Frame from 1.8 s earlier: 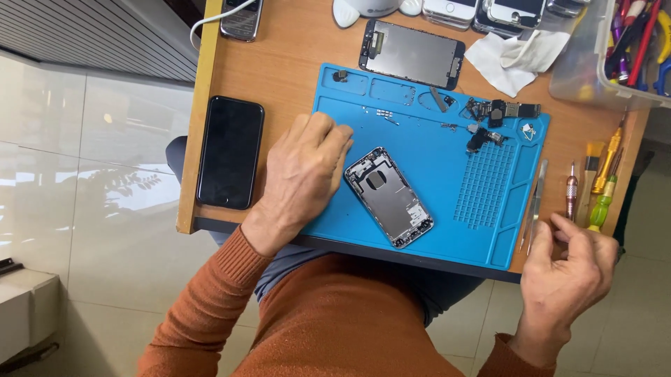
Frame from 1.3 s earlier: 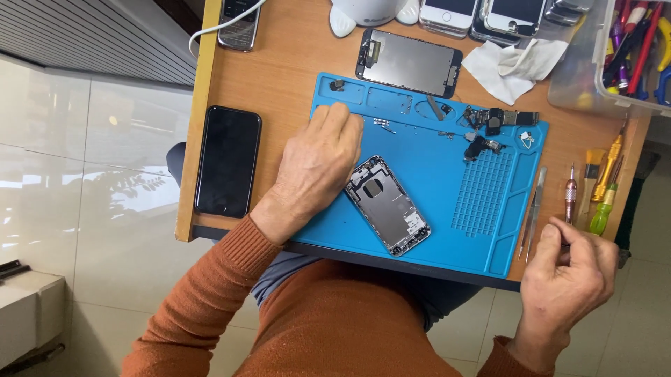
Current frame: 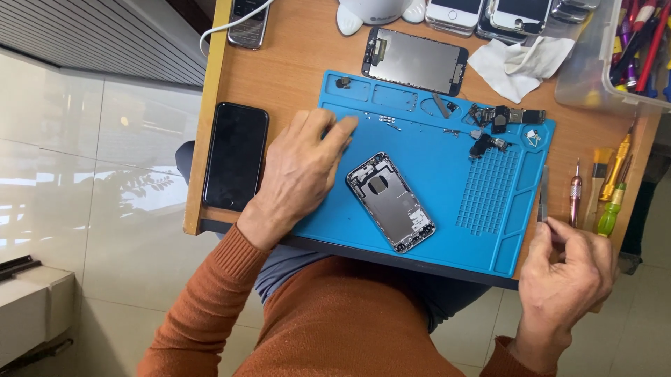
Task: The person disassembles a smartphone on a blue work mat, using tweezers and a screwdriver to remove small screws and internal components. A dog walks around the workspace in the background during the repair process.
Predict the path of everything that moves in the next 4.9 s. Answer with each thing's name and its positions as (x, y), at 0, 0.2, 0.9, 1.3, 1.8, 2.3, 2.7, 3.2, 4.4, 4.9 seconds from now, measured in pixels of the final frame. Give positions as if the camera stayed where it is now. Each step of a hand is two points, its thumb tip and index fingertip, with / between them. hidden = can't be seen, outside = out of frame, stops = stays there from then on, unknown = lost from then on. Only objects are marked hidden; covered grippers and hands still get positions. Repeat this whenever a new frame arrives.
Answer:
silver phone back housing: (390, 202) (390, 202) (390, 202) (390, 202) (398, 203) (402, 204) (408, 199) stops
metal tweezers: (543, 204) (543, 204) (544, 204) (584, 214) (591, 252) (547, 235) (541, 230) (539, 231) (541, 237) (490, 164)
left hand: (343, 138)/(352, 123) (342, 131)/(363, 107) (340, 133)/(344, 111) (342, 173)/(347, 163) (357, 194)/(359, 180) (371, 200)/(362, 192) (378, 207)/(362, 200) (370, 208)/(363, 196) (394, 224)/(394, 159) (396, 225)/(393, 165)
right hand: (542, 224)/(551, 219) (542, 225)/(552, 218) (543, 225)/(554, 220) (567, 236)/(581, 233) (557, 229)/(573, 224) (512, 232)/(525, 226) (523, 222)/(520, 215) (520, 221)/(518, 213) (521, 223)/(523, 215) (467, 157)/(468, 154)

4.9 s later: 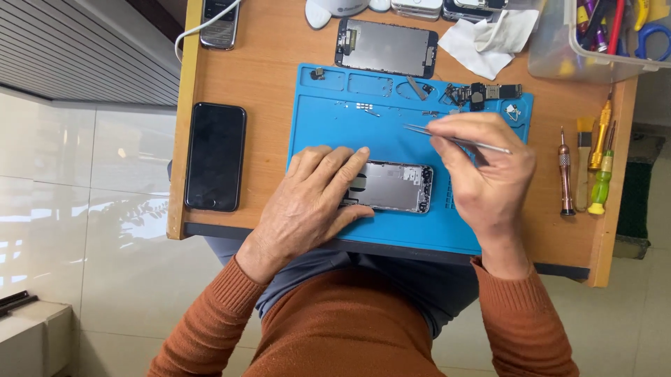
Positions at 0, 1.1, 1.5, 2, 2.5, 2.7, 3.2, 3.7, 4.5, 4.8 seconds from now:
silver phone back housing: (386, 186) (385, 185) (385, 187) (386, 187) (386, 188) (388, 188) (394, 189) (399, 186) stops
metal tweezers: (459, 139) (454, 144) (465, 182) (454, 180) (451, 179) (452, 180) (510, 196) (560, 208) (539, 195) (539, 195)
tiny thin metal bracket: (372, 113) (398, 135) hidden hidden hidden hidden hidden hidden hidden hidden
left hand: (376, 212)/(365, 151) (375, 211)/(364, 149) (377, 184)/(368, 148) (377, 169)/(371, 161) (377, 167)/(369, 161) (383, 157)/(375, 160) (389, 159)/(386, 164) (395, 156)/(386, 164) (397, 153)/(388, 160) (390, 152)/(381, 161)
right hand: (436, 134)/(437, 131) (431, 140)/(430, 140) (436, 173)/(435, 175) (428, 173)/(426, 177) (426, 172)/(423, 175) (426, 171)/(423, 174) (466, 182)/(467, 183) (544, 199)/(535, 189) (564, 196)/(574, 186) (559, 201)/(572, 192)

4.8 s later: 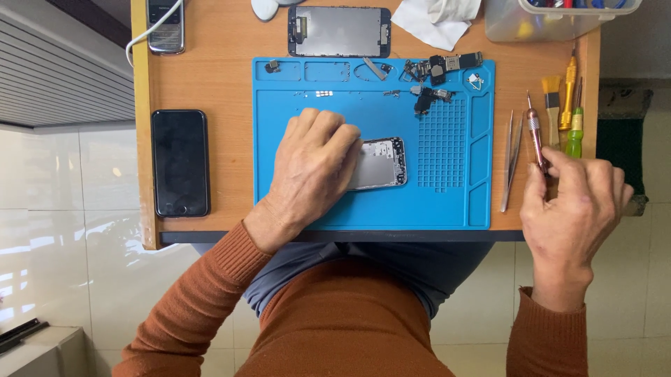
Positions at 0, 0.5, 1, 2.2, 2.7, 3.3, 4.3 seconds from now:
silver phone back housing: (369, 163) (352, 165) stops
copper precision screwdriver: (536, 136) (548, 138) (401, 128) (353, 105) (362, 97) (359, 98) (356, 102)
left hand: (353, 135)/(346, 144) (281, 137)/(279, 142) (281, 133)/(282, 137) (274, 109)/(280, 103) (290, 87)/(310, 93) (296, 87)/(309, 94) (298, 89)/(307, 96)
right hand: (537, 165)/(549, 154) (552, 168)/(565, 166) (443, 138)/(438, 123) (387, 103)/(374, 99) (402, 92)/(386, 91) (398, 94)/(383, 92) (396, 105)/(384, 99)

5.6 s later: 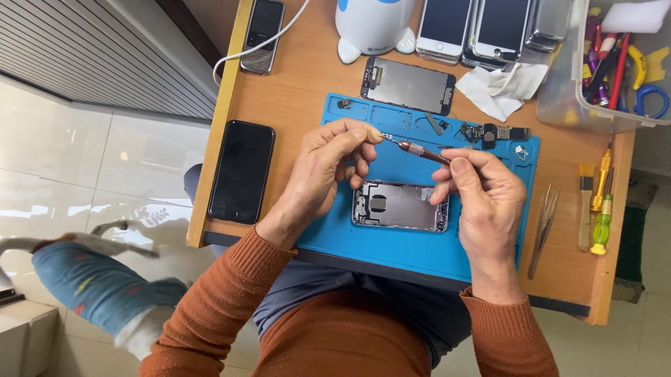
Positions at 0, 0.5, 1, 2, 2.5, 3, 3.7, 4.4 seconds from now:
copper precision screwdriver: (428, 154) (425, 159) (421, 153) (413, 153) stops
left hand: (361, 130)/(378, 136) (370, 140)/(370, 145) (357, 139)/(355, 139) (355, 137)/(358, 133) (356, 136)/(360, 133) (359, 127)/(365, 134) stops
right hand: (456, 160)/(442, 153) (454, 163)/(442, 156) (441, 160)/(435, 152) (432, 159)/(423, 150) (435, 158)/(427, 150) (441, 161)/(436, 154) (434, 167)/(433, 157) (436, 168)/(432, 158)

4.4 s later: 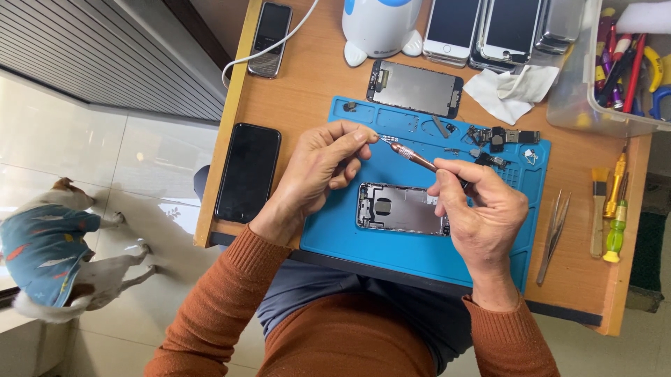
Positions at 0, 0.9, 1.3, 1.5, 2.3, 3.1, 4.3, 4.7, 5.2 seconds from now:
silver phone back housing: (405, 209) (405, 209) (405, 209) (405, 209) (405, 209) (405, 209) (414, 207) (425, 204) (428, 203)
copper precision screwdriver: (420, 160) (420, 162) (420, 163) (419, 165) (419, 166) (423, 162) (493, 228) (470, 222) (466, 217)
left hand: (365, 130)/(373, 138) (368, 130)/(371, 138) (366, 128)/(370, 138) (367, 129)/(370, 139) (368, 133)/(368, 143) (361, 129)/(374, 141) (407, 231)/(409, 187) (419, 226)/(415, 189) (421, 224)/(420, 187)
right hand: (440, 172)/(437, 161) (440, 174)/(437, 163) (440, 176)/(437, 166) (440, 177)/(438, 167) (438, 176)/(434, 170) (449, 172)/(444, 162) (515, 247)/(520, 239) (484, 235)/(487, 229) (476, 226)/(477, 221)

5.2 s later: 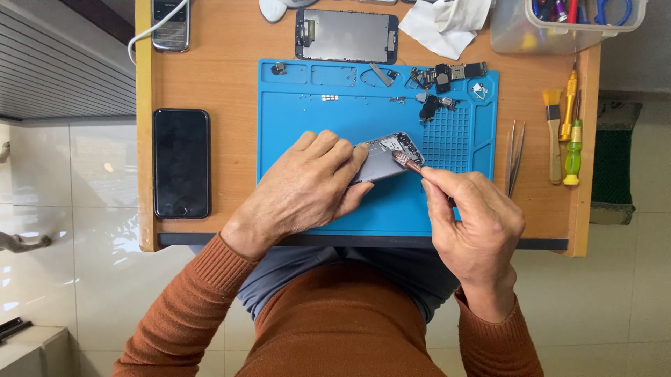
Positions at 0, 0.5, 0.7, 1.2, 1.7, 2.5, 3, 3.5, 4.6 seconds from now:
copper precision screwdriver: (416, 168) (412, 166) (413, 165) (411, 164) (409, 166) (407, 164) (408, 166) (404, 164) (523, 141)
left hand: (373, 185)/(367, 146) (373, 185)/(366, 145) (373, 185)/(365, 145) (373, 185)/(364, 146) (373, 184)/(363, 147) (374, 185)/(361, 150) (374, 185)/(362, 148) (374, 188)/(361, 150) (365, 185)/(350, 156)
right hand: (427, 176)/(427, 171) (424, 173)/(423, 168) (425, 172)/(424, 167) (424, 172)/(422, 167) (415, 172)/(419, 168) (416, 165)/(432, 192) (416, 170)/(423, 176) (412, 168)/(433, 189) (532, 164)/(524, 144)

